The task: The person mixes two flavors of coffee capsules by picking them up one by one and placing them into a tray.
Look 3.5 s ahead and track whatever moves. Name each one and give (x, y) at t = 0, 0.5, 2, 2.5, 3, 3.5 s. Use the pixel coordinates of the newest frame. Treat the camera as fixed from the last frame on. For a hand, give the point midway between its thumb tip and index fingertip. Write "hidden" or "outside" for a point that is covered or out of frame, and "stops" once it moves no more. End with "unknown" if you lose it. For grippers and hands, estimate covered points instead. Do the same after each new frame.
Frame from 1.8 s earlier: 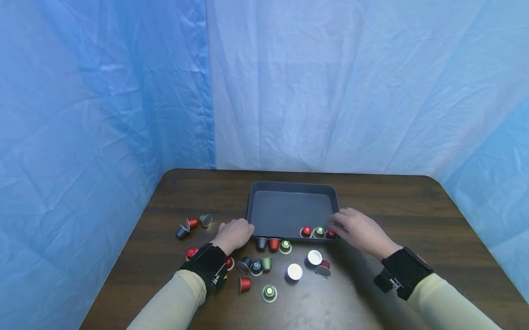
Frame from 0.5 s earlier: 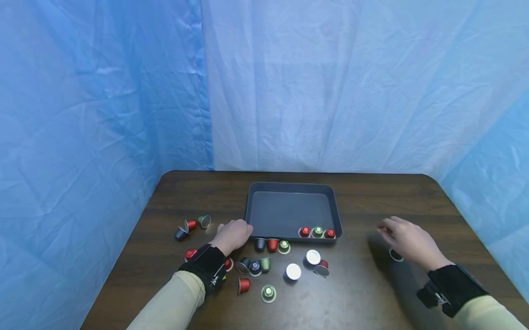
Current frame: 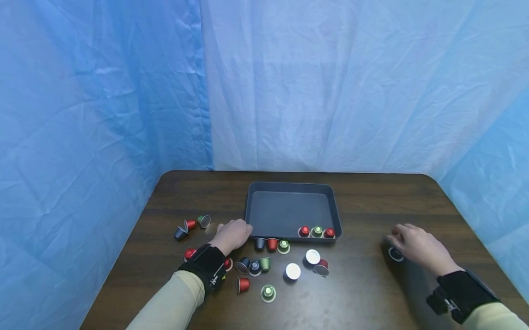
dark blue coffee capsule: (396, 253) hidden (370, 238) (358, 228) (346, 222) (334, 220)
right hand: (388, 237) (382, 245) (359, 241) (349, 233) (338, 227) (327, 225)

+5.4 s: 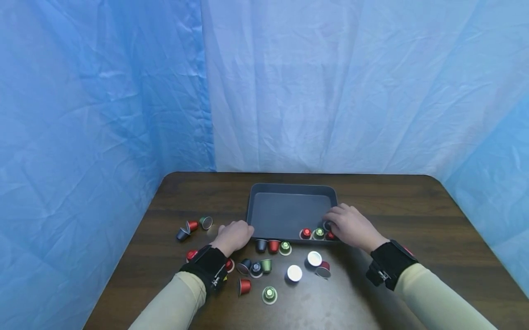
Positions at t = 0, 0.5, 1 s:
right hand: (323, 223) (337, 220) (336, 225)

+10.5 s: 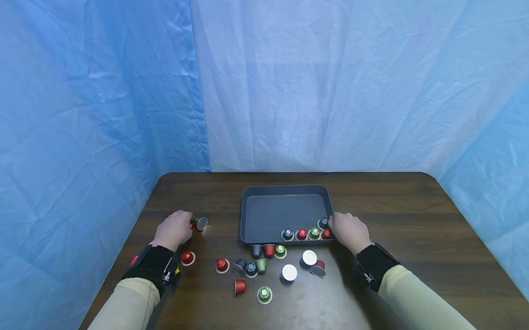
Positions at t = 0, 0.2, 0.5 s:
left hand: (189, 225) (190, 224) (195, 216)

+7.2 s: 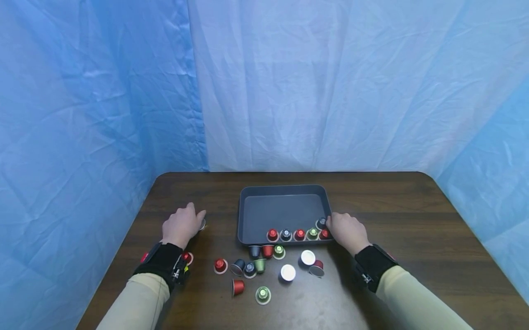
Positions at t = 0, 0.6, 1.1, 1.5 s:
green coffee capsule: (203, 224) (202, 220) (202, 217) (211, 212)
left hand: (197, 213) (198, 222) (203, 218) (212, 211)

